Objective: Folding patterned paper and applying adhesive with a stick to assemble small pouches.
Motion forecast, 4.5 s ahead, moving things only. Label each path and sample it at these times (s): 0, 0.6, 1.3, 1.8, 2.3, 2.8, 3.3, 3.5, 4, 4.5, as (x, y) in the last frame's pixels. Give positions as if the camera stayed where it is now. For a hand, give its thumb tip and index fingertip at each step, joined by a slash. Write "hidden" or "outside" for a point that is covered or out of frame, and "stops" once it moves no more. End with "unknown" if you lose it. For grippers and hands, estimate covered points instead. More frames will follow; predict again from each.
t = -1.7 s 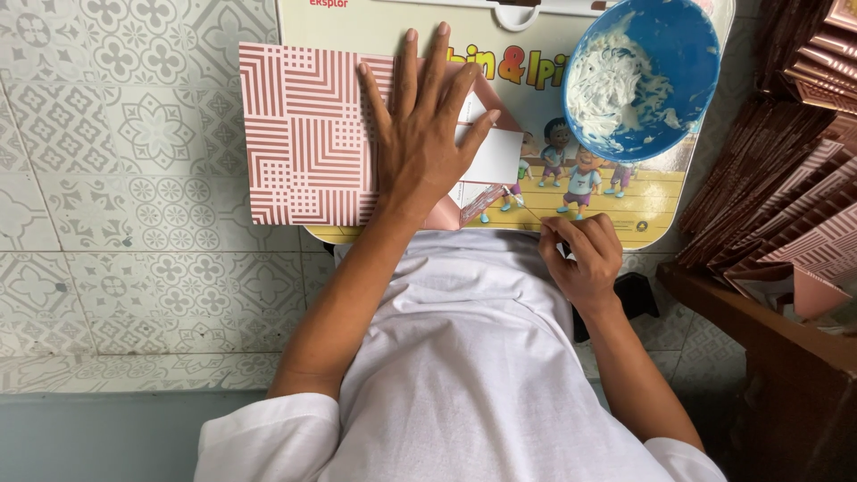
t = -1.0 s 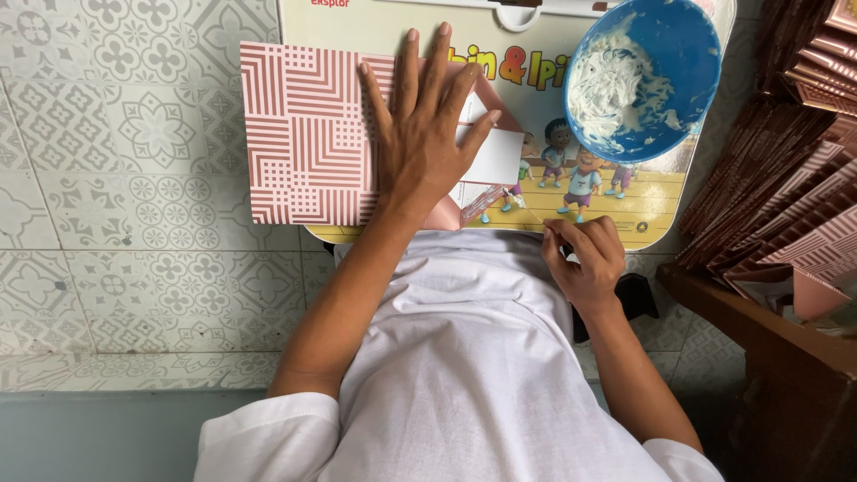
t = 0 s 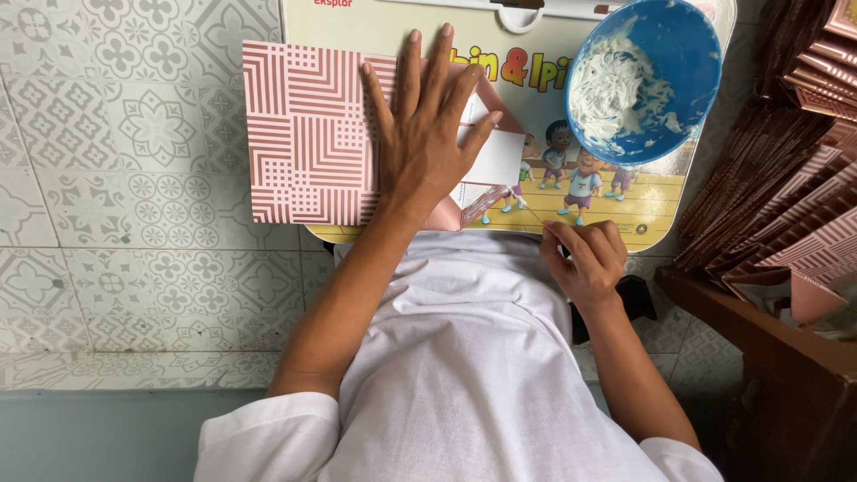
pink patterned paper pouch: (366, 137) (365, 137) (358, 120) (356, 120) (353, 114) (365, 106) stops
thin wooden glue stick: (532, 213) (509, 224) (527, 205) (510, 195) (643, 161) (655, 108) (656, 105) (660, 108) (701, 92) (687, 94)
left hand: (503, 111)/(481, 63) (502, 113)/(481, 63) (441, 146)/(471, 140) (439, 146)/(469, 144) (461, 165)/(449, 125) (464, 165)/(454, 133) (464, 166)/(457, 135) (467, 165)/(455, 137) (467, 163)/(451, 140) (466, 161)/(448, 140)
right hand: (551, 224)/(551, 225) (528, 236)/(530, 234) (557, 214)/(551, 210) (542, 202)/(532, 201) (673, 158)/(683, 153) (675, 106)/(686, 111) (685, 103)/(689, 114) (695, 105)/(699, 110) (739, 111)/(739, 103) (729, 112)/(727, 104)

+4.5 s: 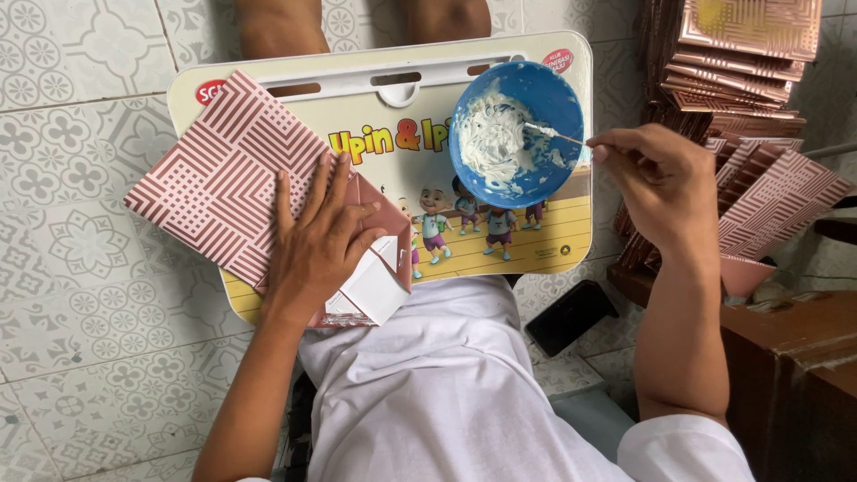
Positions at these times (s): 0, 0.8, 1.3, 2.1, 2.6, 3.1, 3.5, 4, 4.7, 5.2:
thin wooden glue stick: (564, 137) (549, 146) (593, 140) (593, 140) (593, 140) (570, 151) (571, 147) (547, 136) (556, 137) (556, 137)
left hand: (384, 231)/(362, 215) (384, 231)/(364, 214) (388, 229)/(373, 204) (390, 225)/(375, 201) (390, 226)/(375, 202) (389, 227)/(374, 203) (383, 229)/(373, 210) (389, 225)/(374, 201) stops
right hand: (596, 151)/(594, 145) (567, 146)/(557, 150) (629, 186)/(636, 170) (601, 192)/(609, 168) (601, 185)/(656, 132) (591, 151)/(588, 146) (612, 153)/(612, 149) (629, 128)/(600, 127) (599, 146)/(626, 119) (651, 138)/(643, 126)

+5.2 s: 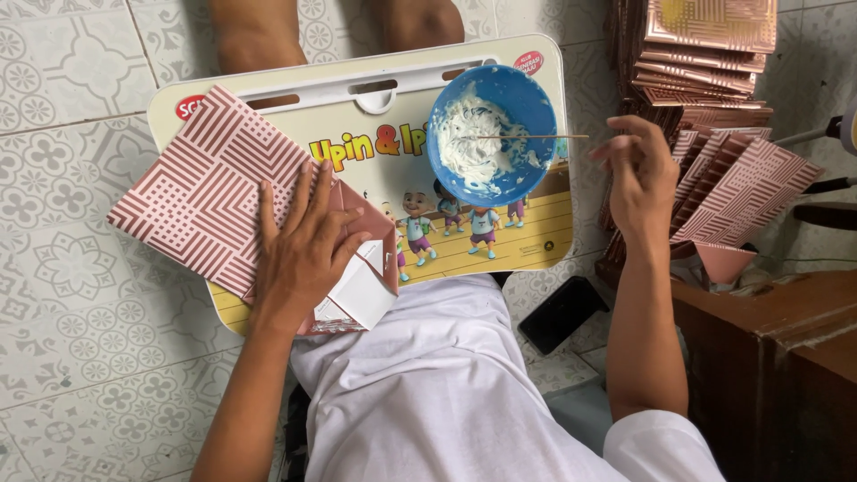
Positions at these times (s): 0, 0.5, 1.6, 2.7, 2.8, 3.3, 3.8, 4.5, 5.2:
pink patterned paper pouch: (258, 213) (258, 215) (253, 218) (266, 228) (266, 226) (263, 230) (262, 230) (264, 221) (262, 220)
thin wooden glue stick: (529, 137) (514, 148) (538, 172) (435, 262) (433, 257) (429, 260) (431, 250) (426, 263) (431, 258)
left hand: (373, 232)/(357, 209) (372, 232)/(356, 209) (378, 240)/(355, 214) (374, 274)/(359, 224) stops
right hand: (619, 134)/(612, 122) (532, 151)/(539, 133) (566, 175)/(565, 173) (452, 271)/(445, 266) (451, 267)/(445, 261) (447, 269)/(440, 264) (452, 262)/(442, 256) (448, 274)/(443, 268) (453, 274)/(444, 267)

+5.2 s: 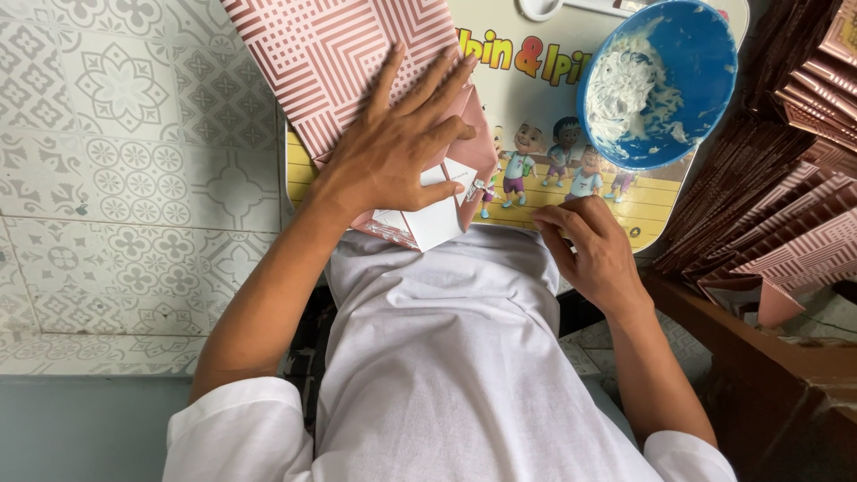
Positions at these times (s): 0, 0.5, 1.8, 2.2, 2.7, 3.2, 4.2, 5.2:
thin wooden glue stick: (512, 201) (513, 195) (504, 228) (521, 189) (522, 195) (525, 189) (527, 187) (502, 226)
right hand: (543, 222)/(540, 212) (547, 212)/(542, 203) (539, 240)/(536, 229) (557, 202)/(551, 196) (558, 208)/(552, 204) (562, 205)/(556, 199) (563, 199)/(558, 192) (537, 238)/(535, 231)

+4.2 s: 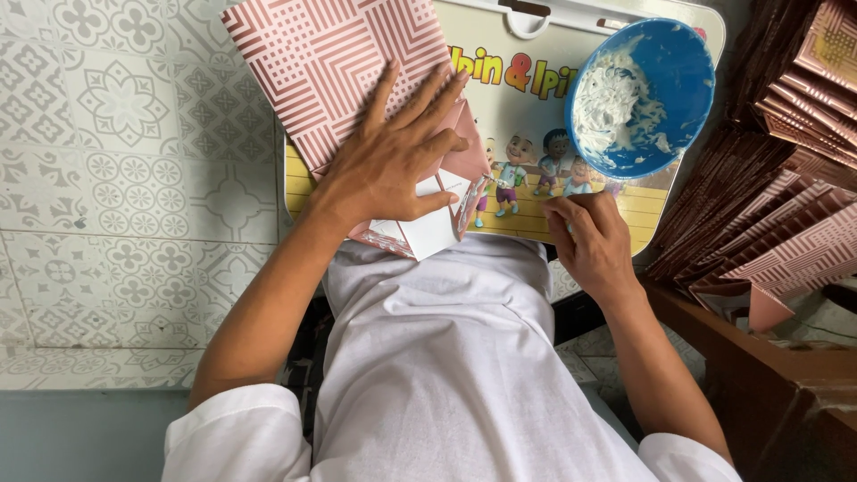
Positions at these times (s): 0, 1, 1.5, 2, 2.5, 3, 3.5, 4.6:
thin wooden glue stick: (520, 195) (496, 234) (496, 239) (516, 230) (493, 232) (499, 232) (667, 140) (665, 128)
left hand: (453, 200)/(457, 147) (454, 203)/(460, 145) (454, 203)/(461, 143) (453, 203)/(460, 146) (454, 204)/(462, 143) (453, 203)/(461, 145) (434, 143)/(452, 142) (449, 160)/(449, 128)
right hand: (554, 208)/(549, 200) (530, 245)/(527, 238) (530, 250)/(527, 243) (546, 236)/(546, 237) (524, 240)/(526, 238) (529, 240)/(528, 234) (695, 167)/(702, 162) (681, 128)/(689, 121)

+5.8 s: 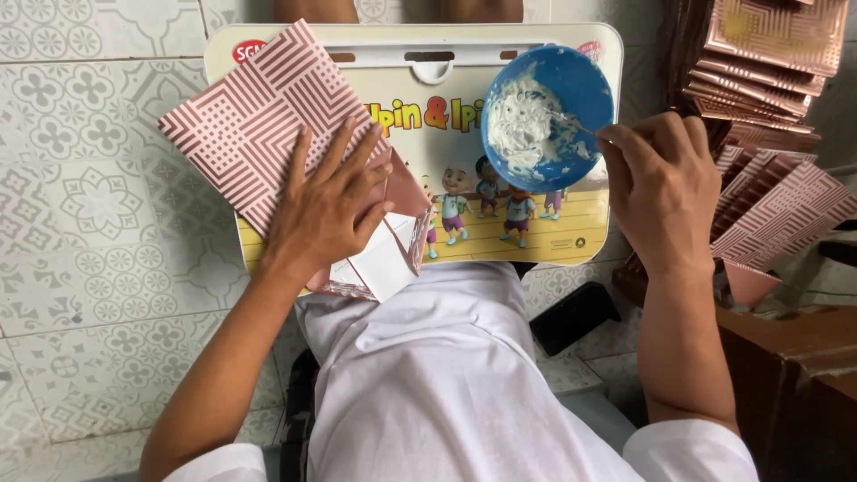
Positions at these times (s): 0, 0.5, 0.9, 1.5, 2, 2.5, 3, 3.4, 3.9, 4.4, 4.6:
pink patterned paper pouch: (301, 163) (286, 167) (285, 183) stops
thin wooden glue stick: (580, 127) (617, 137) (468, 258) (447, 258) (446, 259) (448, 255) (448, 261) (457, 253) (453, 253) (447, 258) (449, 261)
left hand: (390, 206)/(384, 171) (377, 177)/(357, 152) stops
right hand: (601, 138)/(608, 133) (657, 163)/(658, 157) (501, 269)/(501, 261) (484, 272)/(479, 269) (480, 272)/(477, 265) (481, 267)/(477, 258) (480, 274)/(473, 267) (490, 264)/(485, 255) (485, 264)/(481, 254) (484, 270)/(477, 264) (487, 272)/(480, 266)

